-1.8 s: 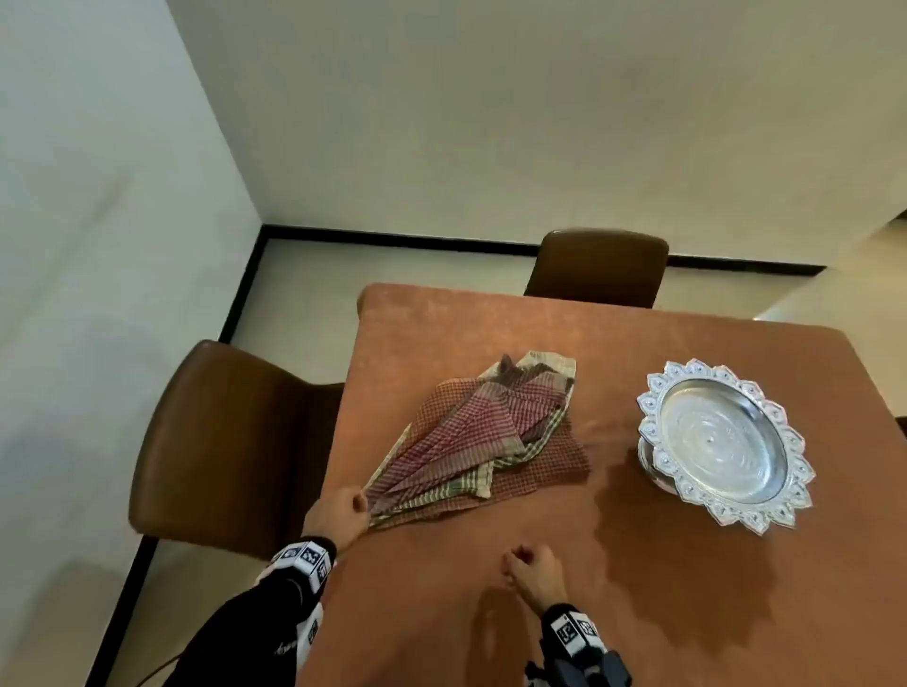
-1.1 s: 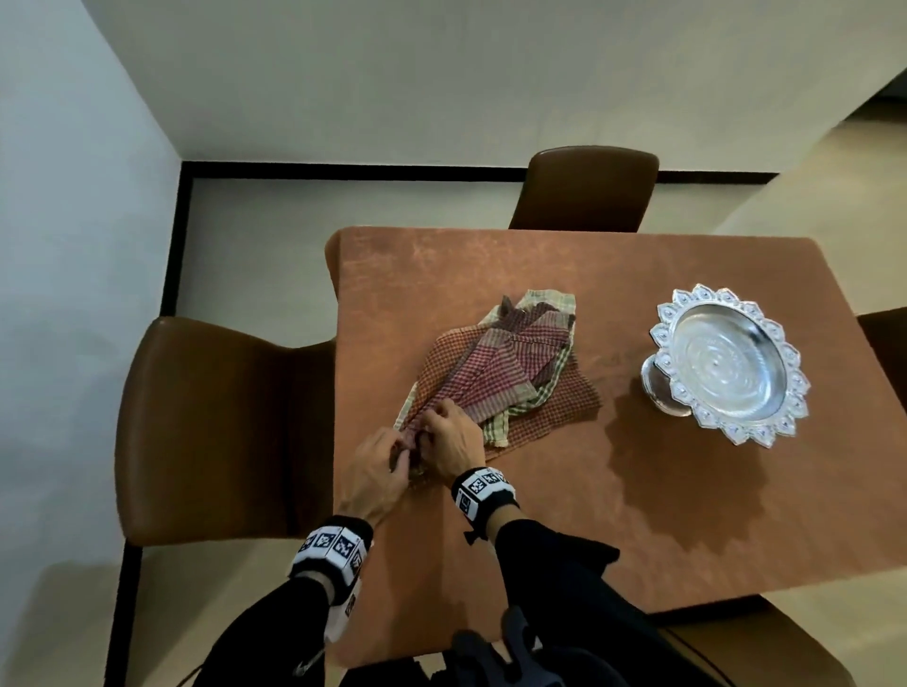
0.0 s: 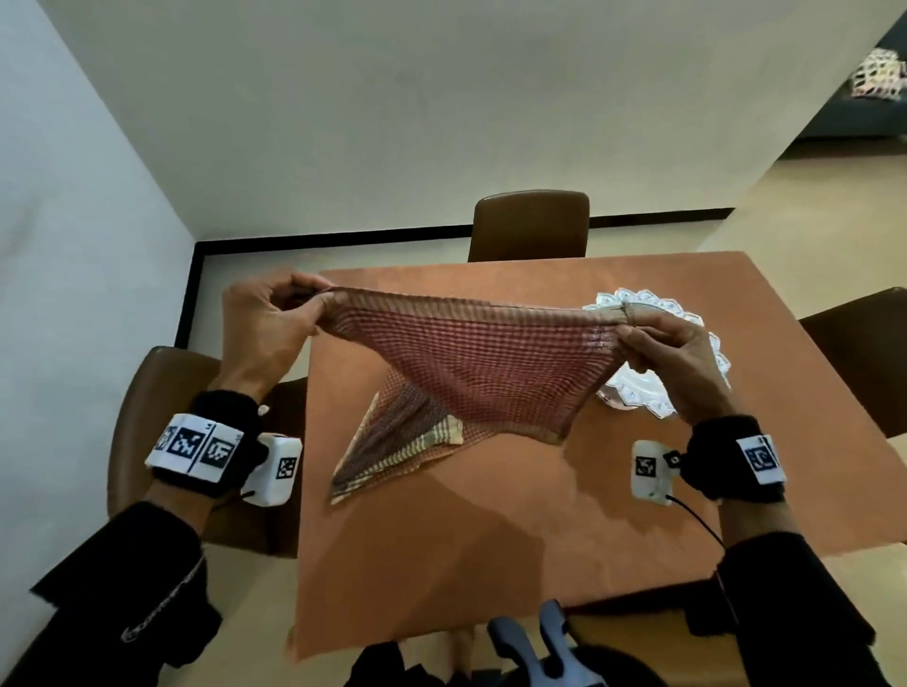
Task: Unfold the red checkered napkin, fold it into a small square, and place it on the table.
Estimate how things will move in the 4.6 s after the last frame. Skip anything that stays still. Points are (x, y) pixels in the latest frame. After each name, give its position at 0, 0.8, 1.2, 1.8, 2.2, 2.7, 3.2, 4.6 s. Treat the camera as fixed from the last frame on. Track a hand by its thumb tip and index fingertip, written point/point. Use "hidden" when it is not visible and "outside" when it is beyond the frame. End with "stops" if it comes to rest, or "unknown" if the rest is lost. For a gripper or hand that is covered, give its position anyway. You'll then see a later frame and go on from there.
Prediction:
red checkered napkin: (485, 361) (502, 549) (493, 548) (458, 518) (458, 518) (458, 518) (458, 518) (479, 533)
brown checkered napkin: (394, 428) (394, 428) (394, 428) (394, 428) (449, 369) (428, 323) (397, 321) (397, 321)
pile of checkered napkins: (432, 442) (432, 442) (432, 442) (432, 442) (455, 420) (421, 368) (412, 352) (412, 352)
left hand: (342, 295)/(336, 286) (327, 583)/(334, 567) (342, 490)/(345, 480) (380, 413)/(374, 423) (415, 406)/(388, 402) (385, 334)/(378, 336) (400, 415)/(401, 397) (354, 503)/(361, 497)
right hand: (623, 332)/(616, 329) (665, 535)/(661, 537) (633, 457)/(628, 451) (533, 385)/(539, 388) (473, 364)/(507, 378) (462, 315)/(473, 323) (485, 399)/(484, 397) (569, 490)/(579, 482)

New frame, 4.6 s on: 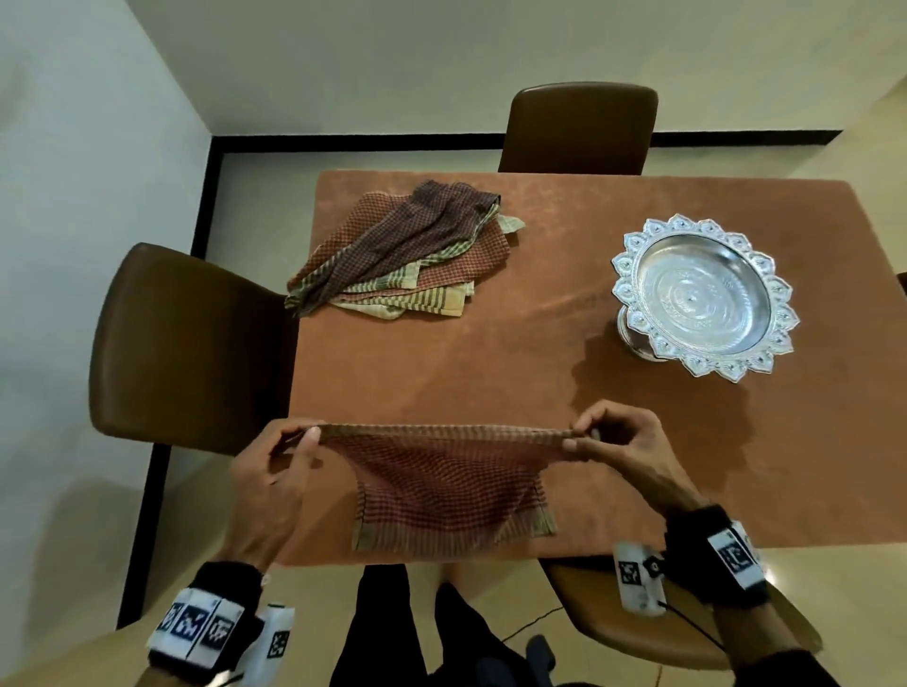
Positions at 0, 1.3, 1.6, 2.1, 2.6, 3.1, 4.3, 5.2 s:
red checkered napkin: (451, 484) (437, 412) (436, 411) (436, 410) (437, 419) stops
left hand: (313, 436)/(322, 430) (361, 499)/(347, 496) (355, 492)/(350, 498) (336, 490)/(329, 483) (332, 518)/(332, 515) (370, 485)/(365, 468) (391, 379)/(370, 343) (346, 337)/(344, 333)
right hand: (565, 448)/(579, 440) (524, 509)/(539, 516) (533, 501)/(542, 512) (540, 494)/(544, 503) (547, 518)/(552, 521) (497, 471)/(518, 439) (481, 374)/(507, 339) (523, 330)/(522, 327)

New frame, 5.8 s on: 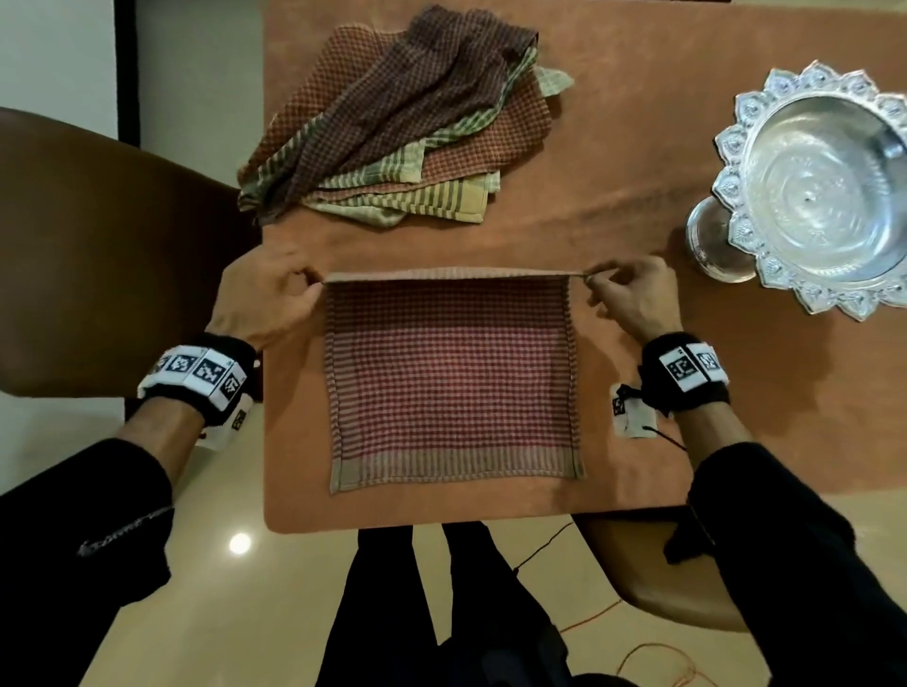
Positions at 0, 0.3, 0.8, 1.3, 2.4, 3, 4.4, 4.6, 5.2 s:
red checkered napkin: (452, 371) (455, 410) (457, 419) (456, 424) (453, 422) (453, 422) (457, 431) (458, 451) (459, 458)
left hand: (318, 286)/(311, 281) (318, 422)/(318, 415) (327, 493)/(321, 496) (323, 511)/(320, 506) (448, 432)/(429, 382) (423, 437)/(392, 384) (328, 387)/(331, 383) (322, 438)/(320, 437) (326, 509)/(331, 499)
right hand: (594, 278)/(585, 279) (607, 407)/(597, 409) (600, 462)/(603, 456) (590, 478)/(592, 473) (455, 438)/(475, 389) (521, 431)/(563, 387) (586, 379)/(580, 379) (593, 430)/(593, 429) (598, 487)/(584, 478)

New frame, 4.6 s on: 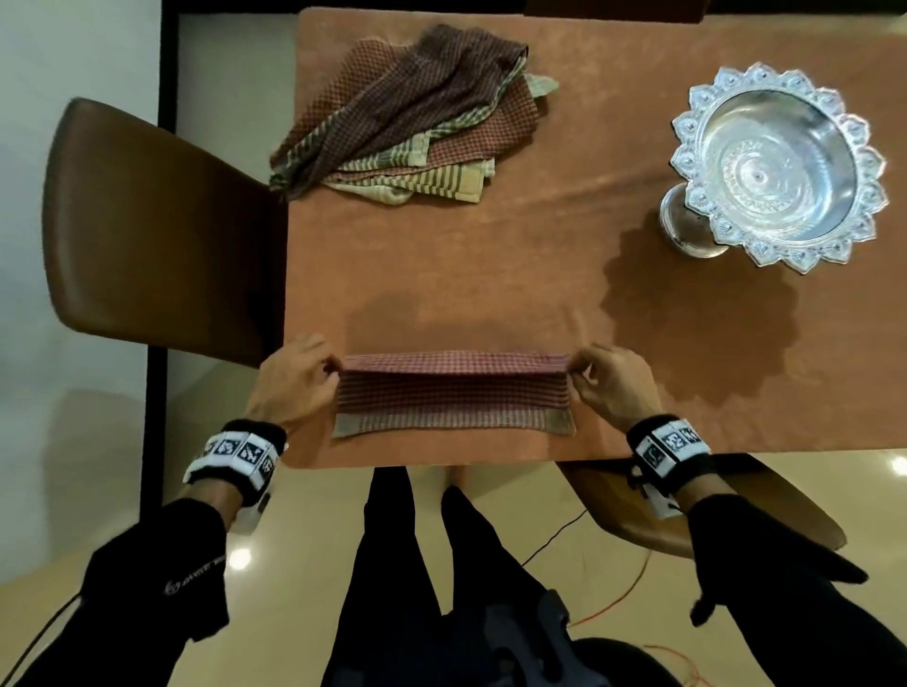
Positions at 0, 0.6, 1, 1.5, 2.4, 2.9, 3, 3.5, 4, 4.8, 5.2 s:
red checkered napkin: (453, 391) (455, 403) (454, 403) (454, 403) (443, 405) (453, 404) (455, 402) (511, 411) (515, 405) (521, 402) (510, 399)
left hand: (334, 374)/(333, 371) (335, 441)/(340, 432) (398, 403)/(397, 372) (419, 406)/(386, 358) (349, 393)/(337, 375) (350, 391)/(347, 387) (351, 393)/(348, 382) (465, 379)/(474, 367) (467, 384)/(476, 373) (478, 402)/(473, 373) (509, 424)/(496, 371)
right hand: (575, 377)/(574, 375) (581, 432)/(569, 424) (502, 402)/(512, 369) (505, 389)/(542, 351) (445, 396)/(447, 380) (421, 397)/(418, 397) (407, 402)/(404, 403) (503, 394)/(495, 399) (548, 400)/(537, 400) (563, 398)/(569, 389) (516, 389)/(544, 354)

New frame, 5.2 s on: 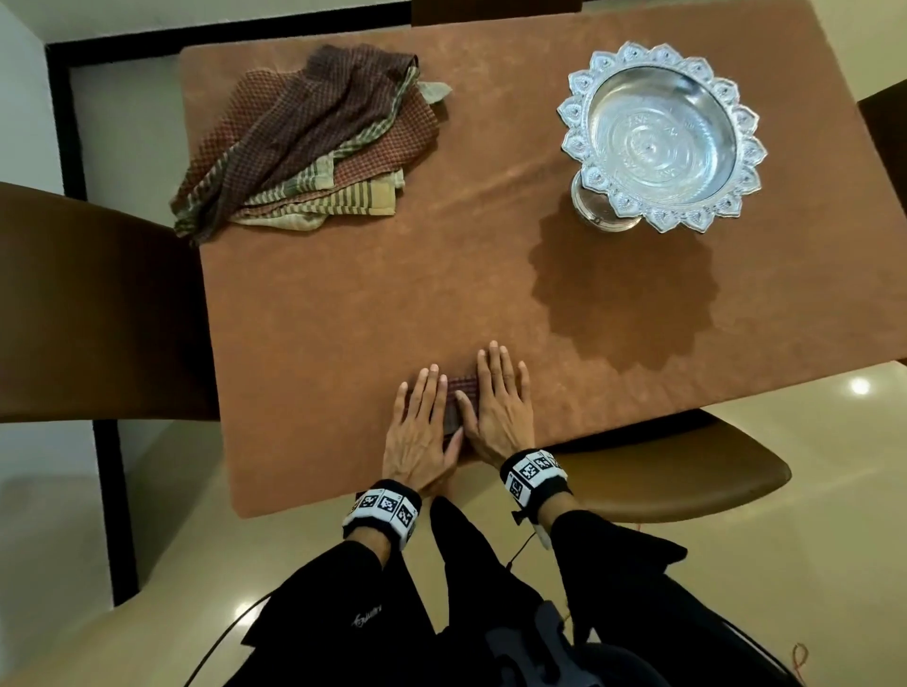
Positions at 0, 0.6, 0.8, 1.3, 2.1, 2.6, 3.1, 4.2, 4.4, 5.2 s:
red checkered napkin: (458, 401) (458, 401) (458, 401) (453, 403) (488, 389) (491, 391) (491, 384) (485, 398) (490, 398) (545, 380)
left hand: (460, 428)/(439, 378) (449, 443)/(418, 390) (433, 428)/(401, 385) (419, 407)/(400, 399) (479, 389)/(481, 378) (478, 422)/(473, 392) (483, 413)/(486, 378) (480, 425)/(462, 387) (474, 392)/(449, 384) (545, 356)/(538, 354)
right hand: (462, 392)/(484, 352) (465, 395)/(490, 350) (470, 384)/(501, 342) (461, 403)/(461, 382) (486, 377)/(472, 380) (502, 392)/(503, 374) (498, 394)/(502, 355) (503, 381)/(520, 357) (515, 389)/(523, 383) (564, 381)/(538, 362)

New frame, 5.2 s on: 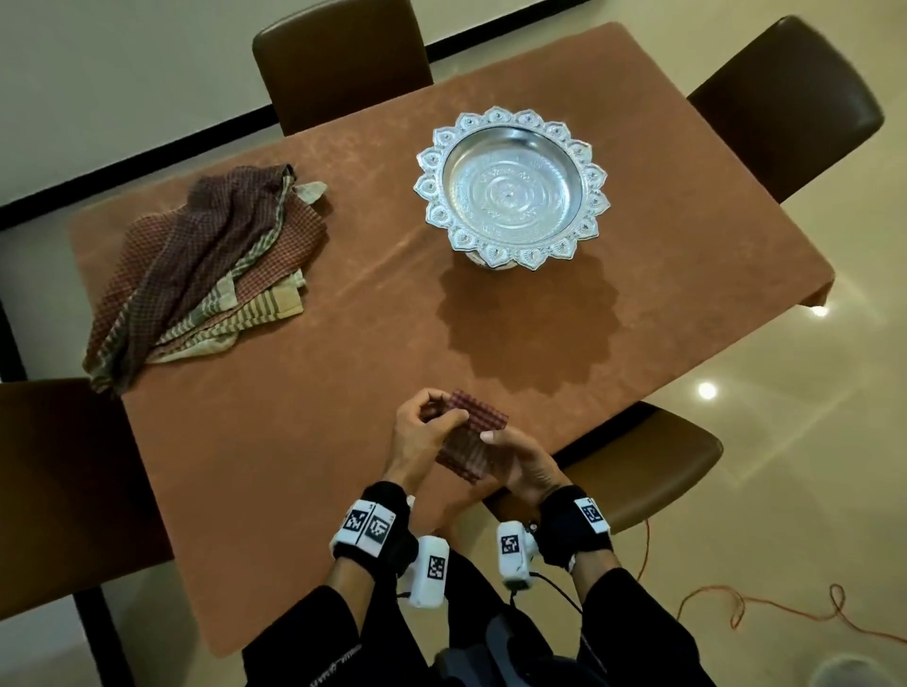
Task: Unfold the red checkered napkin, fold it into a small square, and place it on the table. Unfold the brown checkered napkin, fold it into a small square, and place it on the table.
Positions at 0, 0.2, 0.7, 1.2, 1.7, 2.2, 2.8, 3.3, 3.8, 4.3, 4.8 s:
red checkered napkin: (469, 435) (480, 403) (493, 340) (482, 329) (481, 341) stops
brown checkered napkin: (196, 258) (196, 258) (196, 258) (196, 258) (196, 258) (188, 248) (157, 225) (51, 332) (67, 469) (181, 467) (176, 400)
left hand: (461, 414)/(454, 414) (477, 378)/(471, 373) (485, 317)/(482, 302) (431, 401)/(442, 386) (287, 464)/(292, 452) (145, 353)/(121, 347) (93, 306)/(95, 293) outside outside outside outside
right hand: (481, 434)/(460, 419) (493, 406)/(484, 392) (504, 342)/(506, 344) (475, 355)/(477, 346) (389, 396)/(387, 393) (218, 370)/(215, 373) (118, 313)/(90, 270) outside/(16, 267) outside/(10, 412) (263, 432)/(263, 425) (410, 342)/(406, 350)

